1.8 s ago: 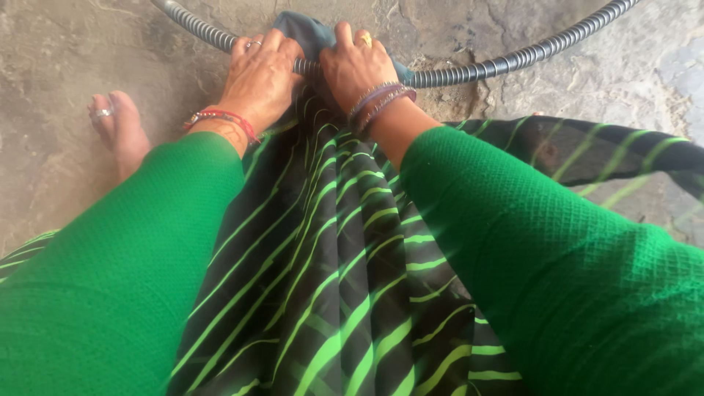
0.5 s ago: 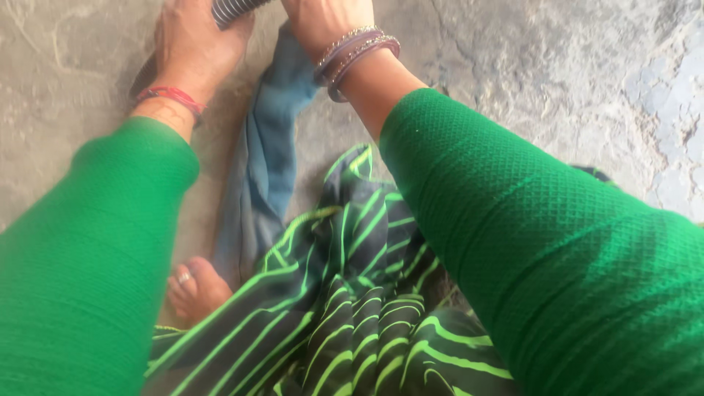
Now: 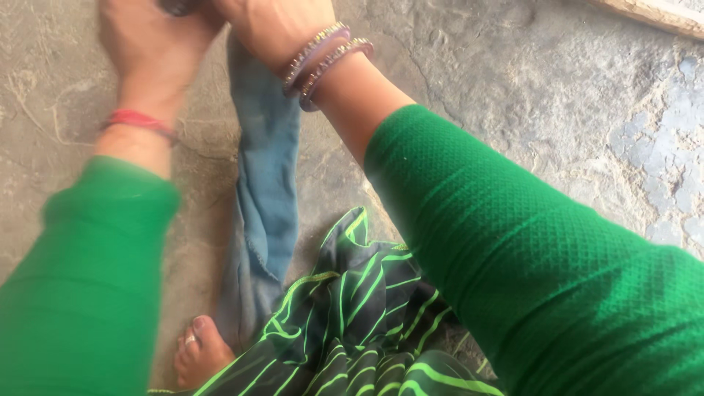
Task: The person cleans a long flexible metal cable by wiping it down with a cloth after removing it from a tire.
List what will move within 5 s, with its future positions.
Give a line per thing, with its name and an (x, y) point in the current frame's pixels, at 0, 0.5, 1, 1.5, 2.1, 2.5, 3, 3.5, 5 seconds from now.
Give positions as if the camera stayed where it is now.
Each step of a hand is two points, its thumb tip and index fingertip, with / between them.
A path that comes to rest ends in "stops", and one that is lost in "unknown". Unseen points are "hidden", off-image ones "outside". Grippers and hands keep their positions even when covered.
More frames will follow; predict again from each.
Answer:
flexible coiled metal cable: (181, 6) outside (382, 79) (397, 150) (414, 148) (413, 151) (411, 151) (417, 150) (416, 144)
blue cloth: hidden (286, 174) (290, 210) (299, 221) (295, 215) (300, 218) (338, 142) (345, 136) (325, 165)
left hand: (212, 7)/outside (230, 28)/(211, 15) (293, 96)/(280, 92) (329, 160)/(317, 155) (333, 176)/(317, 148) (345, 176)/(318, 154) (334, 193)/(324, 163) (338, 212)/(333, 166) (351, 188)/(319, 116)

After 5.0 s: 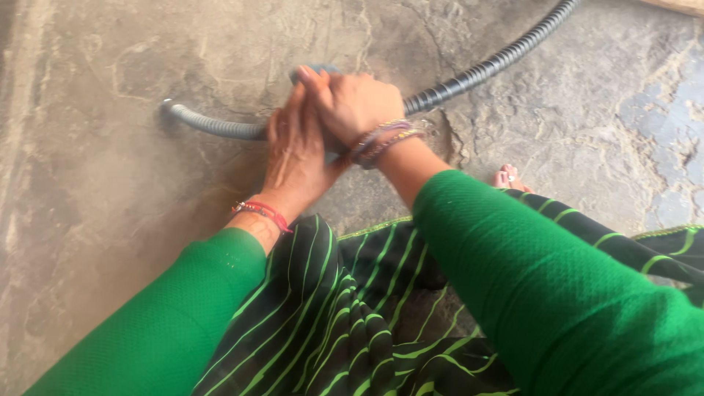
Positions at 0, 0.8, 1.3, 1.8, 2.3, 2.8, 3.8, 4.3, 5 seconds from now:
flexible coiled metal cable: (412, 106) (406, 81) (388, 49) outside (398, 59) (413, 128) (395, 155) outside outside
blue cloth: (328, 132) (295, 172) (301, 173) (236, 154) (286, 182) (293, 209) (294, 239) (262, 154) (238, 61)
left hand: (354, 154)/(319, 80) (245, 133)/(236, 100) (314, 94)/(287, 69) (188, 57)/(131, 25) (310, 116)/(288, 79) (297, 172)/(286, 146) (330, 199)/(316, 172) (243, 43)/(202, 2) outside
right hand: (305, 81)/(332, 97) (293, 49)/(324, 57) (256, 13)/(289, 19) (138, 16)/outside (326, 97)/(344, 68) (358, 158)/(374, 139) (359, 179)/(347, 166) (264, 24)/(265, 10) outside

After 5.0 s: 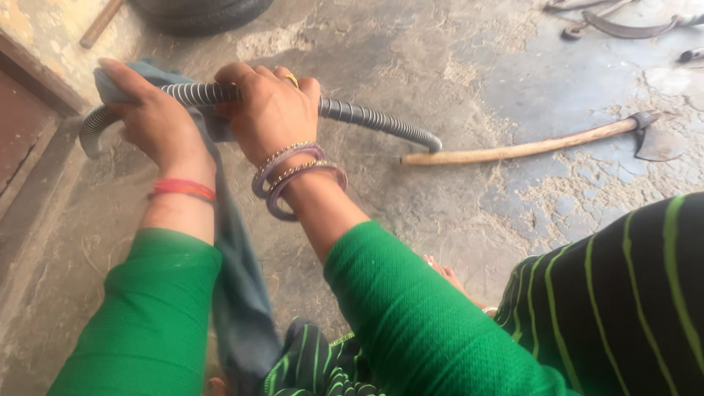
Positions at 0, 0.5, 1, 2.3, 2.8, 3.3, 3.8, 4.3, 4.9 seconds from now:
flexible coiled metal cable: (264, 99) (301, 65) (315, 126) (341, 142) (384, 171) (301, 145) (281, 147) (295, 146) (310, 151)
blue cloth: (231, 231) (273, 212) (223, 241) (282, 242) (316, 231) (255, 241) (241, 246) (273, 247) (285, 247)
left hand: (110, 69)/(111, 66) (229, 81)/(216, 79) (156, 151)/(165, 149) (270, 156)/(252, 126) (320, 161)/(305, 169) (191, 152)/(198, 147) (163, 169)/(168, 162) (252, 126)/(220, 104) (266, 149)/(259, 125)
right hand: (225, 103)/(220, 87) (265, 61)/(267, 31) (280, 126)/(281, 116) (308, 164)/(308, 136) (361, 174)/(359, 170) (258, 161)/(268, 129) (238, 175)/(248, 154) (267, 149)/(267, 120) (287, 159)/(289, 141)

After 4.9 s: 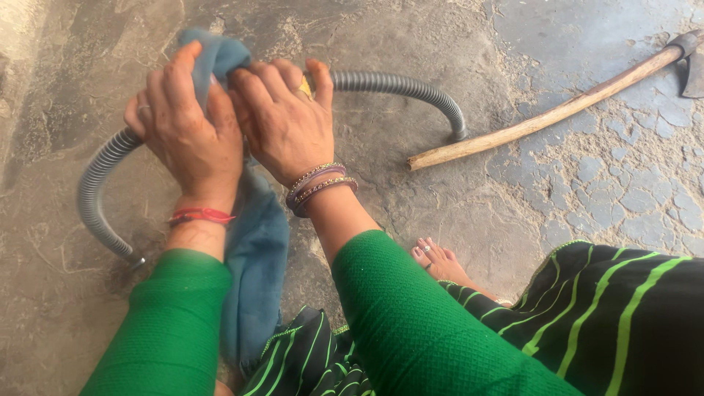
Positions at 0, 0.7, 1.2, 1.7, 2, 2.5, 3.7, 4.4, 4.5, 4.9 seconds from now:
flexible coiled metal cable: (269, 85) (280, 101) (278, 101) (277, 103) (282, 104) (289, 107) (294, 106) (288, 126) stops
blue cloth: (256, 209) (265, 220) (268, 228) (270, 229) (263, 212) (245, 233) (264, 217) (260, 225) (256, 224) (248, 225)
left hand: (210, 86)/(193, 53) (241, 98)/(224, 76) (250, 103)/(226, 72) (253, 108)/(228, 78) (196, 109)/(183, 90) (130, 153)/(117, 141) (264, 139)/(256, 80) (189, 180)/(153, 151) (173, 190)/(133, 168) (135, 200)/(100, 184)
right hand: (239, 98)/(237, 72) (265, 117)/(268, 89) (268, 113)/(271, 93) (269, 112)/(275, 94) (271, 112)/(272, 91) (283, 113)/(285, 96) (295, 132)/(288, 98) (304, 129)/(280, 119) (303, 129)/(281, 122) (301, 138)/(281, 119)

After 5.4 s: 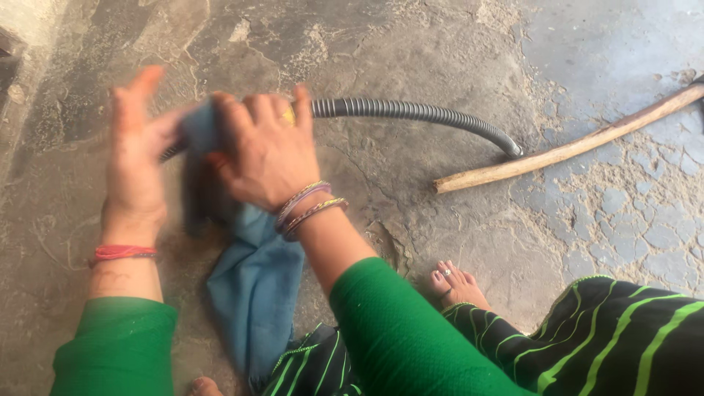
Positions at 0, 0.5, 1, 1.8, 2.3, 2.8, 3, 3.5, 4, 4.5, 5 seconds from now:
flexible coiled metal cable: (292, 111) (304, 137) (320, 137) (322, 127) outside outside (247, 4) outside outside outside hidden
blue cloth: (253, 247) (262, 252) (265, 246) (253, 239) (246, 255) (232, 275) (238, 248) (256, 257) (287, 185) (189, 288) (207, 289)
left hand: (122, 99)/(166, 72) (219, 131)/(237, 139) (168, 199)/(146, 190) (171, 213)/(155, 212) (184, 168)/(158, 150) (196, 103)/(188, 119) (184, 116)/(187, 110) (142, 138)/(145, 100) outside outside unknown
right hand: (229, 155)/(225, 88) (246, 146)/(272, 141) (250, 133)/(276, 140) (260, 82)/(272, 91) outside (73, 63)/outside (212, 113)/(124, 39) (122, 89)/(64, 9) outside outside unknown

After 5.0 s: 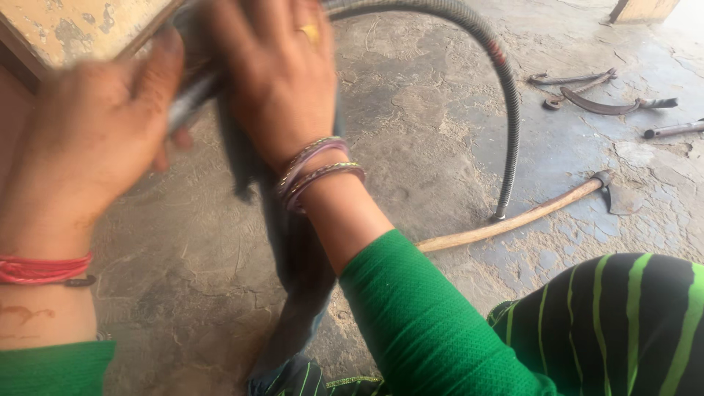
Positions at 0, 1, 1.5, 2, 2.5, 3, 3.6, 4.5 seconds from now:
flexible coiled metal cable: (385, 3) (329, 125) (357, 182) (355, 185) (371, 234) (388, 214) (383, 211) (375, 207)
blue cloth: (286, 231) (306, 252) (298, 260) (307, 258) (294, 275) (328, 279) (363, 288) (376, 265)
left hand: (188, 47)/(182, 124) (264, 103)/(252, 129) (331, 139)/(294, 161) (292, 157)/(294, 163) (226, 108)/(243, 123) (297, 115)/(304, 122) (394, 108)/(399, 116) (391, 144)/(383, 137)
right hand: (231, 48)/outside (271, 141)/(267, 97) (287, 155)/(290, 138) (299, 198)/(315, 172) (251, 221)/(271, 139) (312, 191)/(327, 154) (387, 149)/(409, 131) (311, 236)/(340, 202)

